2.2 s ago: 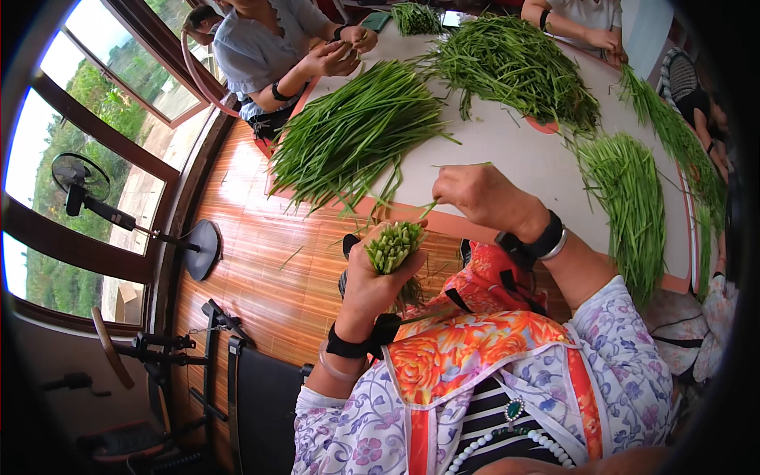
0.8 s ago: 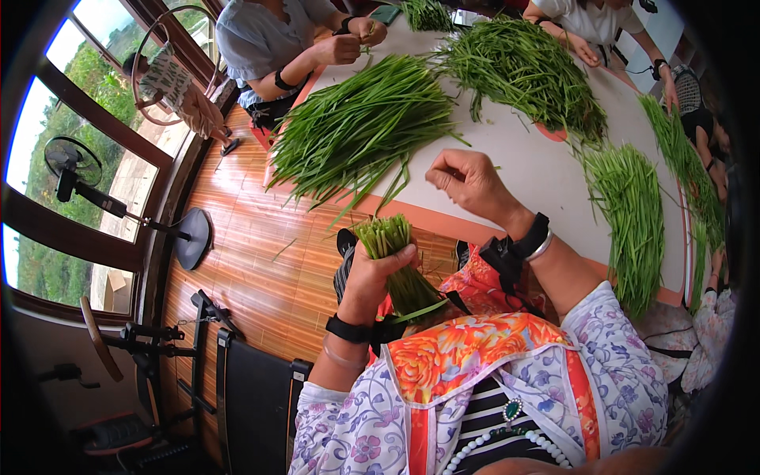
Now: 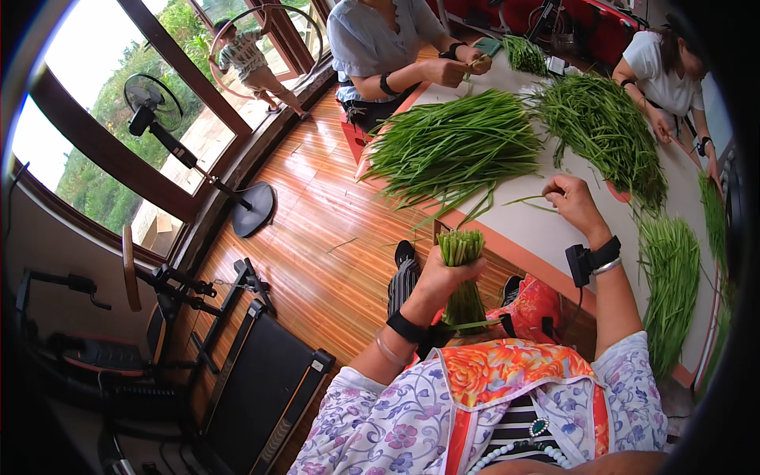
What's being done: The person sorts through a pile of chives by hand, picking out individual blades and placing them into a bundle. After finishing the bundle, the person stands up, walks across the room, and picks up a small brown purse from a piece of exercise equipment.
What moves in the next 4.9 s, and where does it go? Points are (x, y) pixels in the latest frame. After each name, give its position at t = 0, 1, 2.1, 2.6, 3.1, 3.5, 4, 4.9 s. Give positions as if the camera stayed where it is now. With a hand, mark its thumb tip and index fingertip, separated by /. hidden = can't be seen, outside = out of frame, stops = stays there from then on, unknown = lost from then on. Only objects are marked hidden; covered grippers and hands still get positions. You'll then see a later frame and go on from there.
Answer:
short chive piece: (524, 199) (554, 193) stops
long chive blade: hidden (546, 146) hidden hidden (536, 163) (576, 165) (580, 171) hidden
left hand: (483, 259)/(478, 255) (471, 259)/(467, 254) (483, 249)/(488, 238) (477, 254)/(477, 249) (469, 251)/(466, 245) (473, 253)/(470, 247) (474, 254)/(470, 248) (479, 264)/(480, 250)
right hand: (553, 189)/(551, 185) (581, 143)/(584, 141) (484, 230)/(487, 230) (512, 192)/(518, 191) (569, 168)/(570, 164) (612, 159)/(609, 153) (620, 147)/(622, 154) (481, 239)/(492, 238)

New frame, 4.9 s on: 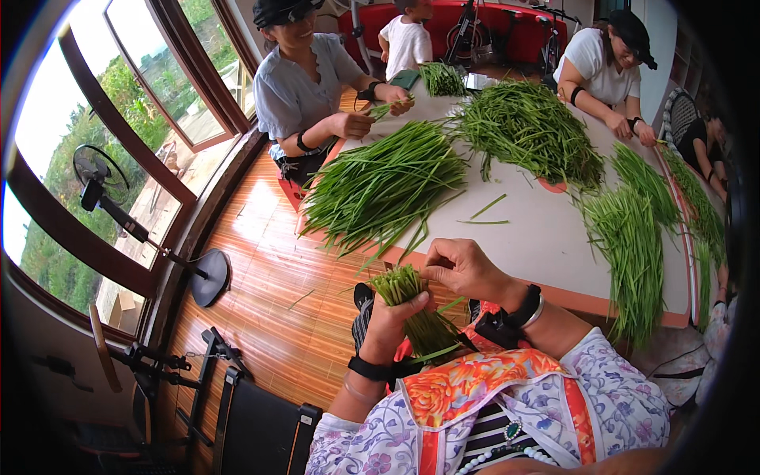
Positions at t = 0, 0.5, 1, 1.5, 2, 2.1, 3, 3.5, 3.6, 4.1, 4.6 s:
bundle of chives: (414, 306) (416, 307) (405, 310) (405, 311) (415, 308) (417, 312) (382, 319) (375, 285) (367, 291) (313, 300) (400, 297)
broad flat chive blade: (439, 353) (435, 352) (424, 350) (426, 350) (436, 349) (438, 352) (392, 354) (392, 337) (396, 327) hidden hidden
left hand: (428, 292)/(426, 279) (427, 290)/(426, 281) (416, 290)/(413, 283) (411, 289)/(407, 279) (424, 289)/(422, 279) (428, 294)/(429, 280) (348, 283)/(351, 272) (354, 248)/(359, 254) (339, 251)/(345, 255) (277, 271)/(277, 270) (400, 270)/(402, 262)
right hand: (423, 269)/(434, 265) (423, 268)/(434, 261) (474, 208)/(477, 209) (506, 195)/(509, 192) (462, 263)/(461, 260) (452, 281)/(450, 274) (461, 280)/(460, 274) (411, 329)/(411, 331) (426, 306)/(422, 313) (462, 286)/(457, 281) (405, 338)/(401, 247)

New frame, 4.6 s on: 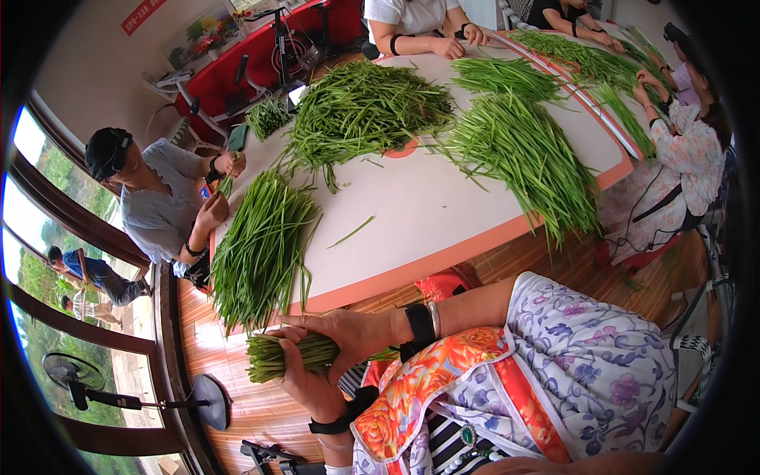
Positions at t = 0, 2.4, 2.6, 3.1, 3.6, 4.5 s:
bundle of chives: (303, 354) (372, 287) (371, 288) (383, 283) (409, 277) (377, 301)
pile of aligned light green chives: (522, 154) (512, 157) (508, 157) (487, 171) (456, 182) (467, 181)
left hand: (281, 337)/(283, 327) (332, 275)/(324, 271) (335, 271)/(330, 268) (349, 269)/(341, 261) (384, 258)/(375, 245) (371, 287)/(367, 265)
right hand: (336, 379)/(282, 312) (529, 122)/(545, 118) (519, 126)/(534, 118) (495, 136)/(509, 126) (462, 144)/(480, 133) (374, 335)/(341, 250)

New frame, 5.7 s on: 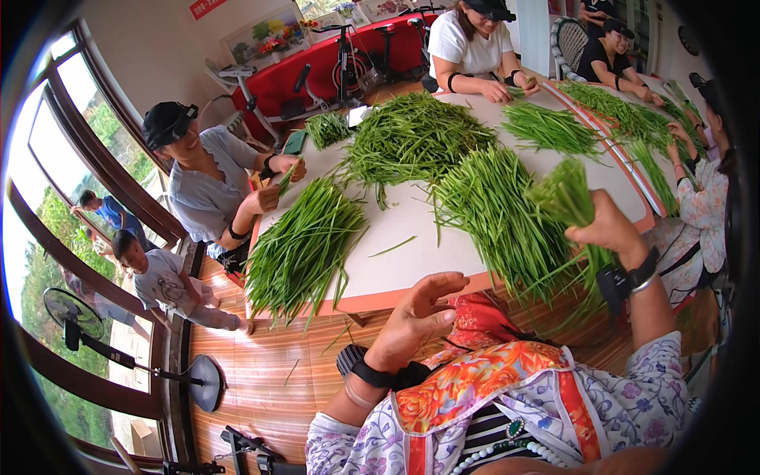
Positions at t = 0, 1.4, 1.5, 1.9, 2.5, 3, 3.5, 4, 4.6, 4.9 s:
bundle of chives: (582, 226) (598, 196) (596, 197) (597, 194) (550, 182) (550, 182) (550, 182) hidden hidden hidden
left hand: (456, 314)/(458, 271) (409, 348)/(411, 342) (409, 349)/(410, 342) (405, 361)/(407, 351) (355, 336)/(363, 336) (206, 392)/(210, 399) (156, 338)/(156, 354) (142, 302)/(142, 304) (139, 247)/(139, 248) (145, 227)/(144, 232)
right hand: (570, 225)/(564, 205) (587, 191)/(601, 166) (586, 191)/(600, 166) (587, 192)/(600, 162) (408, 146)/(408, 151) (232, 306)/(244, 312) (205, 293)/(212, 300) (213, 273)/(213, 278) (178, 247)/(183, 252) (187, 216)/(188, 222)

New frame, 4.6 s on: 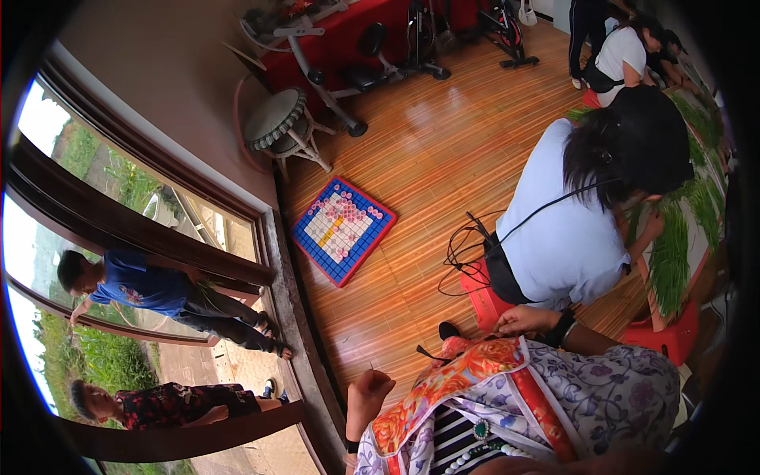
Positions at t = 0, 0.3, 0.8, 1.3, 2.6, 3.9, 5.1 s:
small brown purse with strap: hidden hidden (444, 35) (444, 35) (444, 35) (451, 37) (468, 32)
left hand: (393, 378)/(387, 378) (343, 326)/(340, 334) (325, 202)/(322, 204) (389, 104)/(386, 108) (440, 29)/(440, 31) (443, 17)/(443, 18) (450, 16)/(450, 16)
right hand: (502, 330)/(497, 330) (458, 270)/(460, 279) (456, 247)/(458, 258) (488, 164)/(490, 169) (472, 22)/(472, 23) (449, 37)/(449, 38) (472, 34)/(471, 34)

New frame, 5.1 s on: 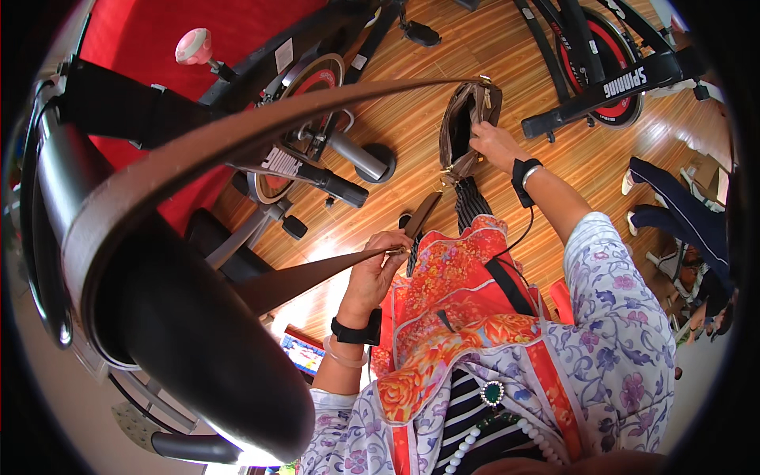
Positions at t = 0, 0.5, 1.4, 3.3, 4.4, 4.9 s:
small brown purse with strap: (469, 128) (431, 164) (343, 319) (355, 376) (363, 407) (366, 412)
left hand: (406, 249)/(407, 242) (398, 283)/(408, 287) (217, 352)/(229, 355) (365, 406)/(367, 405) (366, 426)/(368, 426) (368, 429)/(371, 430)
right hand: (482, 144)/(479, 142) (459, 155)/(454, 142) (264, 411)/(270, 407) unknown

